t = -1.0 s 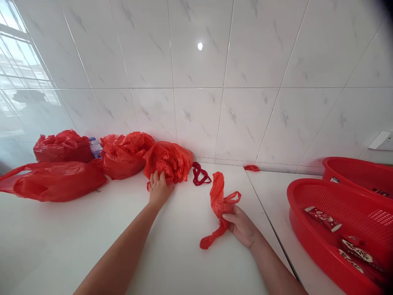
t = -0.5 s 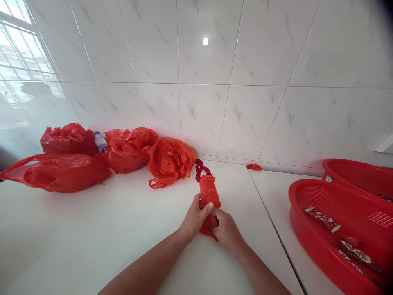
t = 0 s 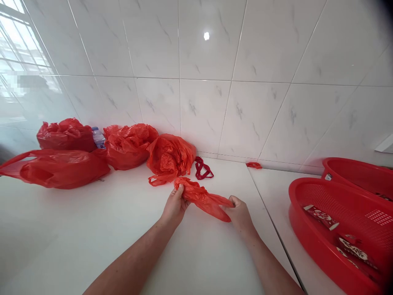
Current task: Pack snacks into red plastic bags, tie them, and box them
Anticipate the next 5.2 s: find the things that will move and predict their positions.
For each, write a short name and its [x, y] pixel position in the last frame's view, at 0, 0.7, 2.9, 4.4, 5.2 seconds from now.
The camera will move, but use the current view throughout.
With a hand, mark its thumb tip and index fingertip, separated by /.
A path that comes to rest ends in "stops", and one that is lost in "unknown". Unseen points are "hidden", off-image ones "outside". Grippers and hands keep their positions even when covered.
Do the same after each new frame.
red plastic bag: [204, 199] [208, 191] [217, 224] [209, 208] [214, 211]
left hand: [182, 184]/[187, 185] [173, 186]/[173, 184] [203, 215]/[206, 194] [181, 190]/[178, 190] [186, 197]/[183, 198]
right hand: [222, 207]/[234, 208] [252, 206]/[250, 200] unknown

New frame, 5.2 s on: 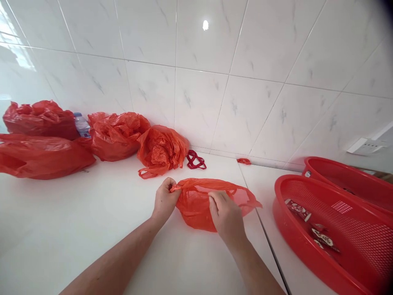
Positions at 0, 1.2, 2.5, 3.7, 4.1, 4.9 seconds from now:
red plastic bag: [206, 203] [199, 214] [200, 217] [200, 208] stops
red plastic colander basket: [336, 229] [336, 229] [336, 229] [381, 263] [381, 272] [333, 259]
right hand: [216, 200]/[210, 197] [217, 204]/[216, 202] [214, 204]/[210, 199] [316, 294]/[310, 271] [326, 294]/[318, 268] unknown

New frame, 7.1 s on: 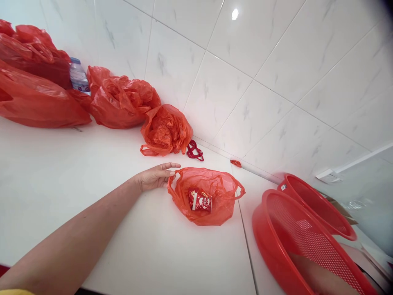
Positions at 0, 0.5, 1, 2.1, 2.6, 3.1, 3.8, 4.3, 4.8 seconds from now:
red plastic bag: [203, 197] [204, 196] [204, 196] [202, 195] [203, 196] [212, 194] [221, 197] [203, 207] [213, 192]
left hand: [175, 174]/[180, 167] [175, 174]/[180, 167] [176, 174]/[181, 167] [176, 174]/[181, 167] [175, 187]/[186, 172] [188, 179]/[185, 179] [199, 133]/[198, 126] [168, 192]/[174, 178] unknown

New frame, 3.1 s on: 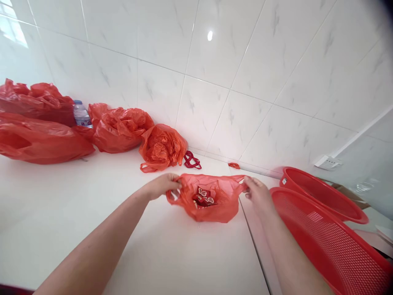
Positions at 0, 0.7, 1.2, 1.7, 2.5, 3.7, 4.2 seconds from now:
red plastic bag: [208, 198] [224, 200] [208, 210] [218, 196] [207, 191] [211, 192] [210, 193]
left hand: [184, 187]/[182, 188] [181, 146]/[183, 140] [167, 202]/[171, 189] unknown
right hand: [246, 177]/[246, 183] [267, 183]/[261, 173] [241, 220]/[239, 186] [235, 176]/[229, 175] [211, 173]/[200, 177] [211, 176]/[206, 181] [202, 186]/[203, 180]

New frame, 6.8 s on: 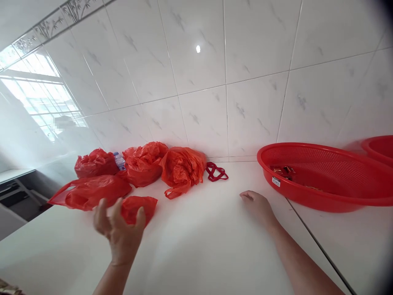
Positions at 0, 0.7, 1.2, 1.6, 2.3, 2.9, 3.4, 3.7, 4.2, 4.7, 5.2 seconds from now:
red plastic bag: [180, 173] [182, 171] [186, 177] [220, 202] [193, 188] [200, 204] [207, 205] [216, 203] [224, 199] [243, 193] [223, 193]
small crumpled red plastic bag: hidden hidden hidden [231, 213] [247, 196] [242, 193] [239, 170] stops
left hand: [144, 208]/[123, 198] [183, 182]/[181, 171] [177, 173]/[177, 175] [208, 193]/[206, 198] [178, 188]/[180, 186] [183, 190]/[187, 191] [191, 194]/[193, 191] [199, 198]/[199, 192] [211, 203]/[210, 193] [197, 195]/[199, 196] [215, 207]/[216, 193]
right hand: [244, 197]/[240, 199] [245, 196]/[242, 198] [242, 195]/[240, 199] [224, 201]/[223, 199] [250, 188]/[247, 189] [246, 191]/[245, 191] [240, 190]/[234, 186] [236, 200]/[229, 192] [243, 189]/[236, 189] [272, 184]/[274, 185] [244, 194]/[241, 191]

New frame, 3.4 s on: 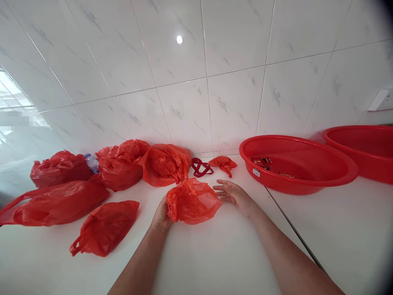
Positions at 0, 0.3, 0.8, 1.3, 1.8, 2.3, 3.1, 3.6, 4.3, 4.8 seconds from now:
red plastic bag: [192, 202] [200, 200] [208, 195] [227, 186] [207, 189] [204, 192] [216, 201] [217, 194] [205, 202] [211, 203]
left hand: [175, 193]/[177, 190] [183, 197]/[184, 190] [196, 200]/[194, 190] [181, 194]/[184, 195] [201, 204]/[201, 189] [193, 202]/[197, 196] [194, 207]/[197, 211] [184, 196]/[182, 197] [179, 207]/[188, 190] [215, 223]/[221, 212]
right hand: [224, 184]/[218, 180] [220, 195]/[214, 187] [226, 183]/[221, 183] [253, 175]/[254, 176] [228, 187]/[226, 185] [225, 189]/[231, 208] [205, 194]/[207, 203] unknown

